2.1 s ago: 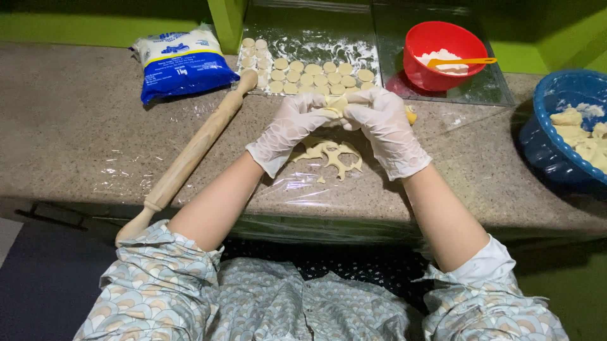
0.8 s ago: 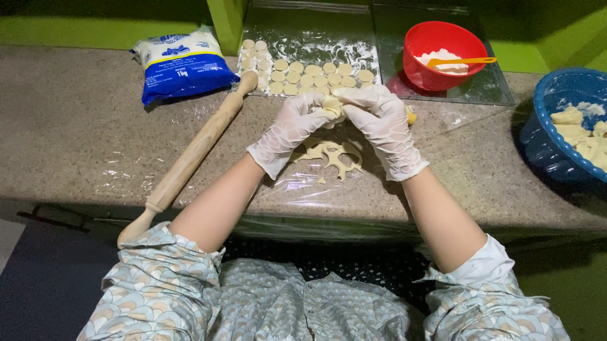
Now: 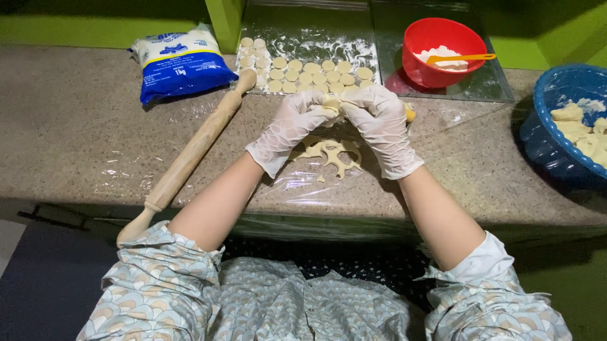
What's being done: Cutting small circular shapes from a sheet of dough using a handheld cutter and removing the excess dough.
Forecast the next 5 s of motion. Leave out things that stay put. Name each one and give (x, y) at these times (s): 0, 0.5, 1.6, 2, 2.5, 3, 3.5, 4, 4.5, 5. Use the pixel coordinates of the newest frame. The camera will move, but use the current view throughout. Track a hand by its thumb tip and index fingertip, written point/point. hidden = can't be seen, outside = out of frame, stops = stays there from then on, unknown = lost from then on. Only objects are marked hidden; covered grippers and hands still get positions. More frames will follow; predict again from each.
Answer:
small round dough cutout: (332, 104) (330, 103) (331, 108) (334, 110) (333, 108) (332, 107) (333, 110) (351, 95) (387, 48) (359, 63)
left hand: (336, 116)/(332, 102) (332, 110)/(326, 96) (336, 113)/(329, 111) (335, 119)/(328, 104) (331, 97)/(327, 104) (330, 103)/(325, 103) (329, 107)/(332, 108) (330, 104)/(329, 117) (335, 132)/(320, 136) (320, 128)/(302, 137)
right hand: (341, 103)/(346, 93) (328, 108)/(333, 100) (334, 115)/(336, 106) (339, 107)/(340, 105) (338, 105)/(336, 99) (337, 111)/(338, 103) (338, 112)/(337, 100) (352, 97)/(351, 85) (383, 54)/(380, 48) (358, 51)/(363, 59)

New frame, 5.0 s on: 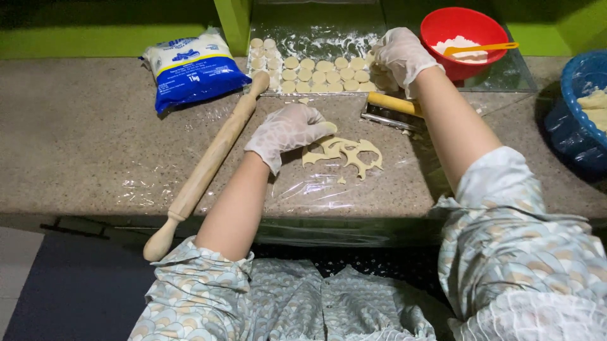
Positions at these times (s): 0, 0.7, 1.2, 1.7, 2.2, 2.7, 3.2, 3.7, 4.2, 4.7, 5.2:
yellow-handled metal dough cutter: (391, 111) (391, 111) (391, 111) (391, 111) (391, 111) (402, 113) (349, 72) (301, 103) stops
small round dough cutout: (372, 59) (359, 64) stops
excess dough trimmings: (345, 152) (342, 152) (347, 147) (338, 173) (412, 146) (441, 137) (456, 109) (406, 109) (433, 115) (415, 125) (431, 118)
small clump of dough scraps: hidden (418, 101) (418, 101) (418, 101) (418, 101) (418, 101) (418, 101) (400, 100) hidden hidden hidden
left hand: (338, 128)/(319, 139) (330, 162)/(327, 153) (346, 137)/(351, 128) (334, 90)/(318, 108) (331, 88)/(320, 102) (373, 103)/(377, 90) (317, 82)/(321, 68) (288, 103)/(274, 88) (282, 102)/(275, 81) (278, 100)/(276, 81) (281, 102)/(280, 85)
right hand: (370, 46)/(376, 54) (351, 172)/(361, 165) (335, 119)/(335, 115) (327, 182)/(341, 176) (403, 127)/(400, 128) (448, 113)/(442, 118) (456, 88)/(463, 82) (390, 133)/(387, 105) (423, 103)/(422, 94) (410, 134)/(415, 127) (434, 109)/(433, 100)

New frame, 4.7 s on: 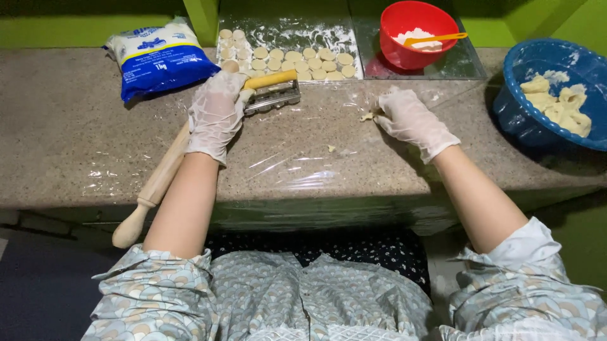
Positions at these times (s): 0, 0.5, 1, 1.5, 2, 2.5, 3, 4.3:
excess dough trimmings: (381, 113) (392, 103) (320, 149) (337, 131) (357, 105) (320, 90) (314, 103) (354, 85)
left hand: (251, 91)/(248, 72) (253, 93)/(252, 76) (254, 94)/(250, 78) (243, 95)/(243, 79) (271, 68)/(277, 61) (302, 54)/(320, 65) (316, 69)/(312, 100) (299, 67)/(345, 106)
right hand: (377, 122)/(382, 115) (394, 94)/(393, 86) (316, 156)/(319, 147) (335, 134)/(338, 135) (348, 96)/(338, 92) (326, 98)/(309, 79) (317, 96)/(318, 80) (343, 52)/(334, 63)

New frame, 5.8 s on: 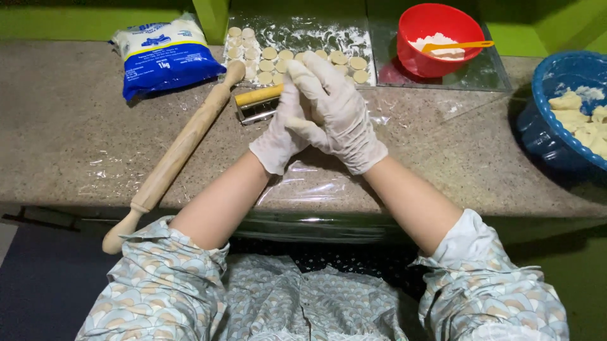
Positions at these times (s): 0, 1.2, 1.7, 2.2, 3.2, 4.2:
excess dough trimmings: (309, 110) (323, 106) (317, 117) (322, 120) stops
large soft dough lump: (583, 122) (583, 122) (583, 122) (583, 121) (570, 119) (570, 117)
left hand: (303, 73)/(322, 76) (315, 71)/(346, 91) (332, 83)/(341, 94) (337, 86)/(343, 98) (337, 93)/(336, 101) (337, 97)/(329, 108)
right hand: (280, 121)/(293, 63) (321, 89)/(325, 108) (547, 55)/(566, 37) outside/(587, 117) (582, 136)/(591, 134) (579, 130)/(592, 137)

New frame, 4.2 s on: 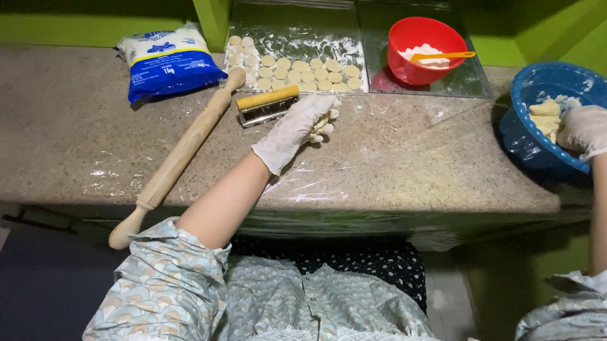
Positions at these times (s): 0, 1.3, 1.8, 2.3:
left hand: (339, 100)/(332, 109) (342, 93)/(342, 102) (343, 95)/(343, 102) (343, 98)/(339, 106)

